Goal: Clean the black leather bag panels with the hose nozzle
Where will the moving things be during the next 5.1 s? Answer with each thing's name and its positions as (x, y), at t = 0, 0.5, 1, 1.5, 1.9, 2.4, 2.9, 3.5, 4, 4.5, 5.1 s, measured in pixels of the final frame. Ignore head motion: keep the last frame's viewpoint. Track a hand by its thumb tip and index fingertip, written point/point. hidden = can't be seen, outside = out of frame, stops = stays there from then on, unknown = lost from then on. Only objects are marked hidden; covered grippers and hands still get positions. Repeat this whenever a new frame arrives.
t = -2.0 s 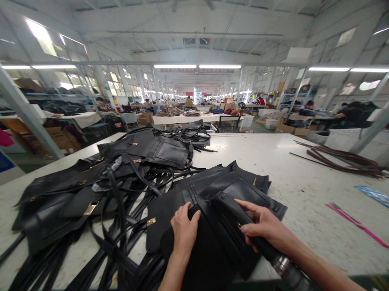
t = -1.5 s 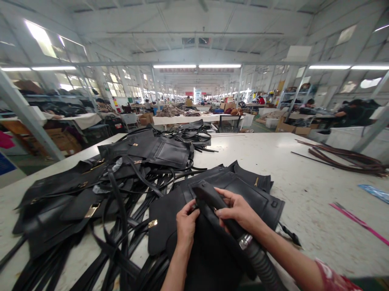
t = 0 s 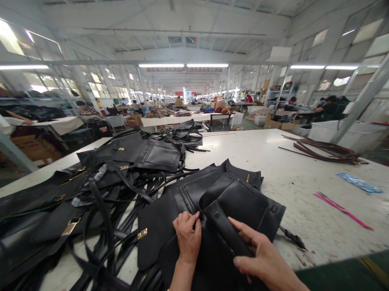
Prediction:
black hose nozzle: (228, 233) (245, 220) (277, 239) (264, 244) (276, 246) (291, 223) (286, 241) (269, 228) (263, 229) (268, 210) (257, 229)
black leather bag panel: (222, 230) (217, 218) (205, 207) (202, 207) (202, 208) (208, 205) (212, 201) (208, 201) (204, 202) (205, 200) (200, 203)
left hand: (198, 219)/(201, 216) (202, 208)/(202, 207) (216, 212)/(218, 194) (227, 231)/(229, 204) (228, 244)/(230, 205) (240, 229)/(248, 219) (238, 212)/(236, 206) (233, 208)/(232, 204) (230, 210)/(229, 200) (231, 220)/(224, 196) (222, 217)/(214, 198)
right hand: (237, 262)/(225, 219) (251, 248)/(240, 209) (298, 273)/(274, 228) (285, 279)/(260, 233) (298, 283)/(269, 232) (308, 256)/(290, 216) outside/(285, 233) (292, 265)/(264, 213) (288, 272)/(262, 220) (275, 232)/(263, 197) (278, 269)/(255, 220)

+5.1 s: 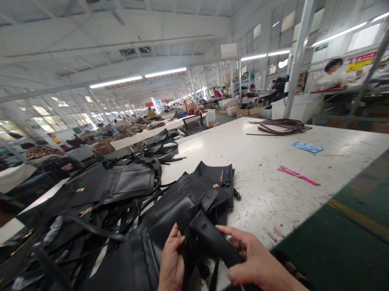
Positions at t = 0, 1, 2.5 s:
black hose nozzle: (215, 241) (236, 224) (218, 219)
black leather bag panel: (164, 230) (174, 246) (181, 250)
left hand: (189, 237)/(182, 217) (207, 253)/(205, 236) (192, 228)/(191, 212)
right hand: (233, 279)/(215, 230) (248, 253)/(234, 213) (222, 235)/(213, 206)

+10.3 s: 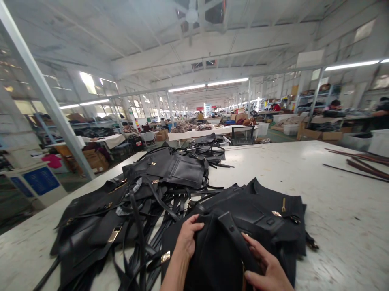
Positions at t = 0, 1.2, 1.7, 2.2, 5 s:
black hose nozzle: (239, 243) (255, 249) (326, 267) (343, 274) (216, 214)
black leather bag panel: (214, 255) (218, 270) (178, 212) (149, 170) (149, 170)
black leather bag panel: (243, 209) (243, 209) (243, 209) (230, 223) (228, 248)
left hand: (206, 226)/(205, 217) (217, 233)/(220, 230) unknown
right hand: (248, 274)/(239, 235) (271, 284)/(251, 230) outside/(331, 259) outside/(344, 266) (212, 218)/(208, 199)

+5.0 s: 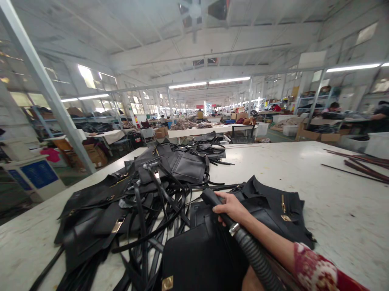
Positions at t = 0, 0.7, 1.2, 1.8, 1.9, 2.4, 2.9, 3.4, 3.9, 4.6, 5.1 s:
black hose nozzle: (218, 205) (216, 223) (222, 222) (224, 229) (229, 235) (222, 233) (225, 235) (217, 226) (223, 229) outside outside
black leather bag panel: (228, 238) (235, 231) (230, 243) (234, 255) (235, 255) (229, 253) (235, 236) (241, 221) (245, 230) (240, 238) (238, 237)
left hand: (275, 279)/(277, 275) (206, 228)/(206, 219) (206, 230)/(203, 219) (205, 230)/(209, 229) (205, 232)/(208, 229) (204, 224)/(206, 231) unknown
right hand: (214, 209)/(210, 192) (219, 236)/(213, 211) (220, 230)/(221, 207) (230, 242)/(220, 214) (233, 250)/(221, 221) (225, 244)/(218, 218) (229, 248)/(221, 218) (227, 251)/(213, 220) (226, 247)/(218, 217) outside/(285, 288) outside/(263, 268)

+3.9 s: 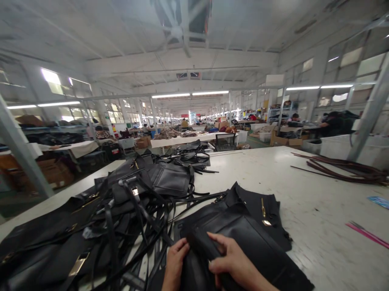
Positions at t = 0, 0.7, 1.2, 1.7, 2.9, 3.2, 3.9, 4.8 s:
black hose nozzle: (208, 247) outside outside outside outside outside outside outside
black leather bag panel: (231, 242) (225, 254) (225, 253) (225, 258) (227, 258) (228, 258) (226, 261) (231, 258)
left hand: (193, 242)/(195, 240) (200, 279)/(199, 275) outside outside outside outside outside outside
right hand: (211, 267)/(203, 233) outside outside/(249, 284) outside/(253, 284) outside/(258, 279) outside/(255, 285) outside outside

